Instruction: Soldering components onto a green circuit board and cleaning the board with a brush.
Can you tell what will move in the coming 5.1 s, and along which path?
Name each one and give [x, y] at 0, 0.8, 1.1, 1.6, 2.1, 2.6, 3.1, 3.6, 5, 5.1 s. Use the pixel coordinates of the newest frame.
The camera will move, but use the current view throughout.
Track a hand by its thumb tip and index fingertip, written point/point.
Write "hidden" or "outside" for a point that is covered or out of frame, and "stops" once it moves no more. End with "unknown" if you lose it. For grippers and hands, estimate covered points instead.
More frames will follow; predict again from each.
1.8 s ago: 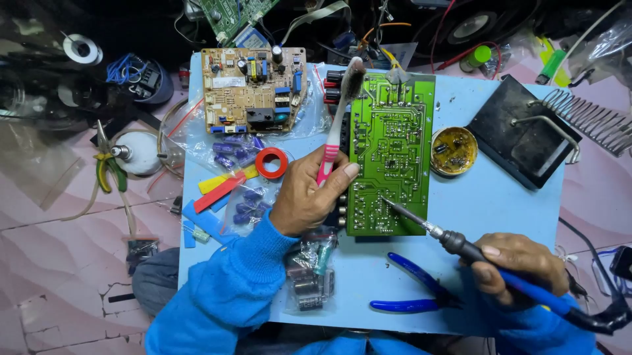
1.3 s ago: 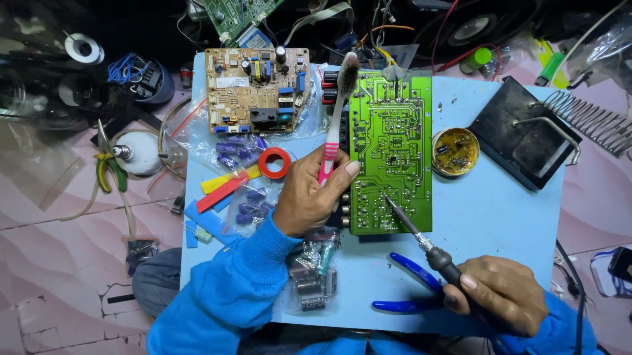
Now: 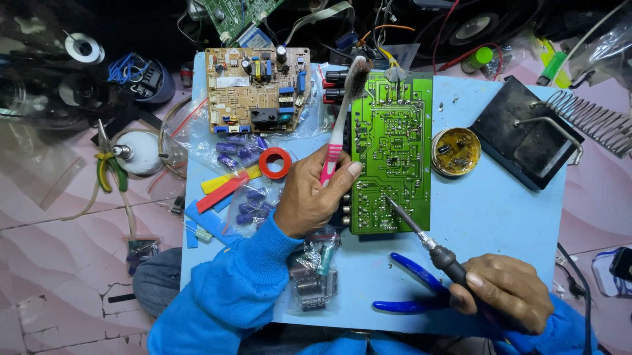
pink and white toothbrush: [337, 139] [329, 173] [327, 207] [331, 222] [343, 241] [331, 223] [341, 154] [348, 155] stops
blue and black soldering iron: [460, 276] [455, 271] [451, 268] [450, 266] [494, 247] [484, 247] [445, 275] [443, 271] stops
left hand: [355, 171]/[348, 178] [310, 211]/[311, 179] [307, 248]/[315, 210] [310, 257]/[323, 222] [319, 273]/[337, 238] [304, 257]/[319, 224] [351, 176]/[338, 170] [354, 180]/[346, 179] [356, 179]/[348, 186] [357, 179]/[349, 185]
right hand: [452, 293]/[472, 280] [448, 281]/[461, 268] [443, 280]/[458, 264] [438, 274]/[456, 262] [506, 248]/[501, 264] [478, 241]/[503, 242] [437, 282]/[451, 275] [433, 274]/[447, 271] stops

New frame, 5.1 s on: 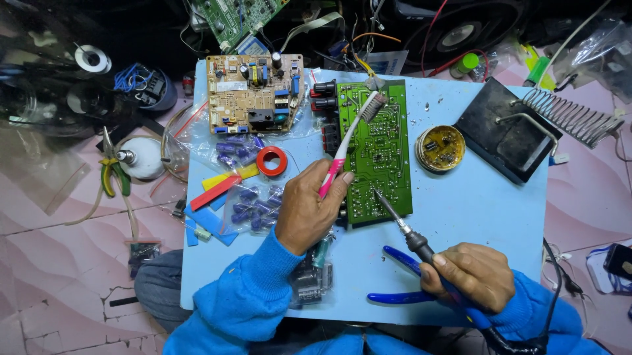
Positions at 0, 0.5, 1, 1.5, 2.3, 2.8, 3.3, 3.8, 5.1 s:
pink and white toothbrush: [341, 152] [341, 152] [341, 152] [342, 152] [341, 151] [342, 151] [334, 167] [340, 230] [341, 114]
blue and black soldering iron: [433, 260] [440, 262] [434, 260] [433, 260] [443, 265] [442, 262] [466, 244] [482, 231] [492, 218]
left hand: [349, 175]/[341, 182] [349, 175]/[340, 184] [348, 175]/[341, 185] [349, 175]/[341, 182] [348, 174]/[341, 182] [349, 174]/[342, 180] [329, 186]/[325, 161] [317, 260]/[325, 223] [339, 133]/[329, 115]
right hand: [423, 267]/[436, 259] [430, 267]/[445, 261] [423, 270]/[436, 257] [423, 267]/[436, 258] [436, 268]/[451, 264] [435, 266]/[448, 258] [456, 243]/[474, 245] [480, 226]/[500, 233] [500, 210]/[513, 220]

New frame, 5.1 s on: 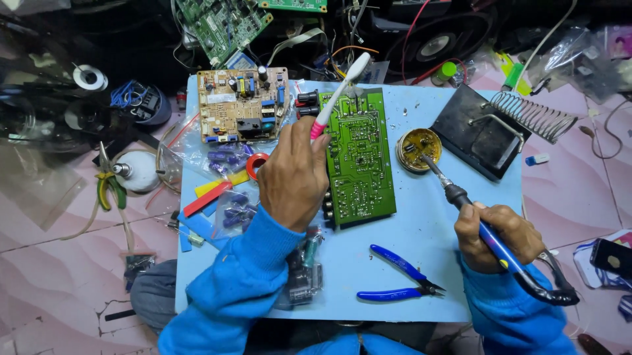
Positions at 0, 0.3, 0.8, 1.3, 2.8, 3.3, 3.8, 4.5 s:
green circuit board with black knobs: [357, 158] [357, 158] [355, 155] [354, 155] [357, 146] stops
pink and white toothbrush: [323, 117] [318, 126] [312, 133] [318, 137] [306, 157] stops
blue and black soldering iron: [470, 211] [468, 205] [469, 206] [468, 206] [511, 226] [454, 268] [446, 264] [453, 262]
left hand: [322, 135]/[312, 119] [319, 143]/[309, 129] [327, 150]/[302, 145] [339, 162]/[302, 121] [333, 168]/[328, 139] [332, 169]/[331, 145] [334, 169]/[335, 149] [333, 169]/[335, 151]
right hand: [477, 203]/[489, 212] [475, 198]/[485, 213] [476, 197]/[487, 211] [478, 198]/[487, 212] [528, 235]/[534, 221] [452, 289]/[466, 267] [441, 281]/[457, 262] [447, 281]/[466, 260]

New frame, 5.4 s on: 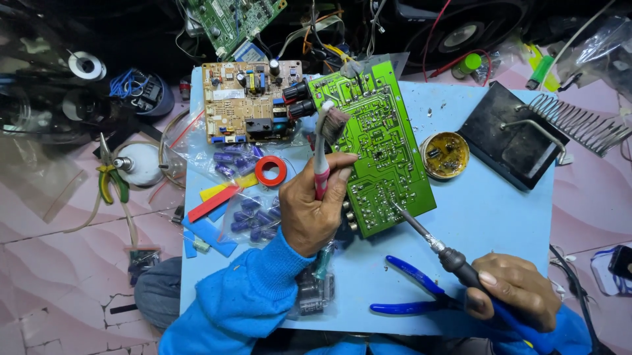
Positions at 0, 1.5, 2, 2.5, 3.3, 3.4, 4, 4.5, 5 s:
green circuit board with black knobs: [374, 148] [379, 153] [380, 156] [381, 159] [374, 156] stops
pink and white toothbrush: [321, 166] [319, 169] [319, 163] [308, 151] [313, 160] [307, 153] [311, 161] [314, 163] [319, 175]
blue and black soldering iron: [473, 280] [491, 284] [493, 283] [507, 286] [477, 150] [471, 155] [473, 175] stops
left hand: [348, 175]/[352, 160] [349, 178]/[354, 165] [348, 178]/[354, 165] [344, 174]/[347, 162] [340, 171]/[347, 166] [336, 167]/[343, 160] [339, 169]/[344, 162] [341, 171]/[346, 163] [342, 175]/[345, 168]
right hand: [468, 297]/[487, 279] [485, 302]/[507, 281] [483, 297]/[512, 280] [494, 309]/[527, 285] [458, 160]/[468, 146] [461, 176]/[462, 161] [439, 193]/[466, 182] stops

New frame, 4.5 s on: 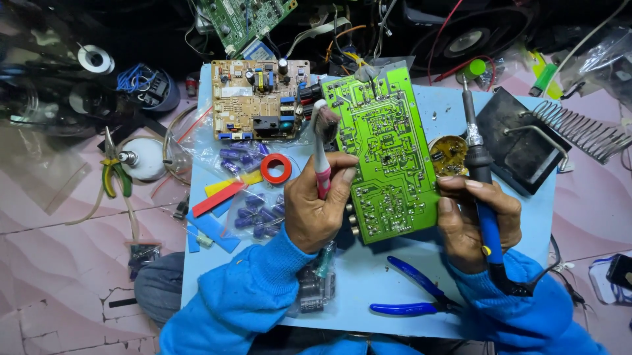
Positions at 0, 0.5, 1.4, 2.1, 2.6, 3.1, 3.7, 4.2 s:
pink and white toothbrush: [322, 164] [326, 175] [326, 171] [345, 222] [357, 244] [334, 161] [361, 161] [356, 158]
blue and black soldering iron: [482, 180] [483, 182] [485, 186] [481, 167] [483, 169] [485, 169] [478, 175] [475, 179]
left hand: [349, 172]/[354, 164] [350, 176]/[353, 169] [350, 174]/[353, 167] [323, 240]/[335, 215] [338, 255]/[349, 237] [355, 191]/[329, 174] [378, 203]/[341, 141] [383, 209]/[341, 139]
right hand: [446, 197]/[473, 188] [447, 197]/[476, 188] [447, 202]/[479, 189] [442, 193]/[475, 170] [443, 194]/[476, 172] [449, 188]/[475, 172] [439, 189]/[469, 174] [435, 196]/[464, 181]

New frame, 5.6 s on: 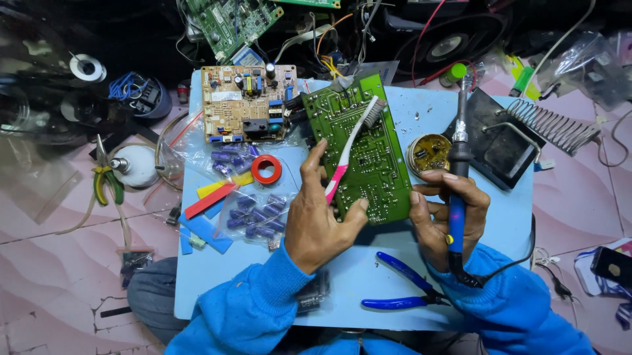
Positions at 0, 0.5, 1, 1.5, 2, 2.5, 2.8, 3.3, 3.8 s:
pink and white toothbrush: [344, 160] [343, 142] [350, 156] [352, 158] [324, 139] [350, 158] [342, 182] [353, 227] [343, 212]
blue and black soldering iron: [459, 175] [466, 173] [457, 187] [465, 181] [475, 176] [463, 189] [472, 176] stops
left hand: [365, 203]/[325, 139] [350, 174]/[317, 124] [373, 200]/[329, 133] [372, 191]/[318, 132] [358, 180]/[313, 143] [379, 199]/[333, 147] [329, 198]/[334, 173] [334, 233]/[345, 211] [326, 221]/[332, 196]
right hand: [419, 191]/[451, 174] [425, 190]/[463, 173] [414, 204]/[449, 190] [417, 206]/[459, 185] [430, 194]/[473, 176] [418, 205]/[456, 192] [428, 191]/[467, 176] stops

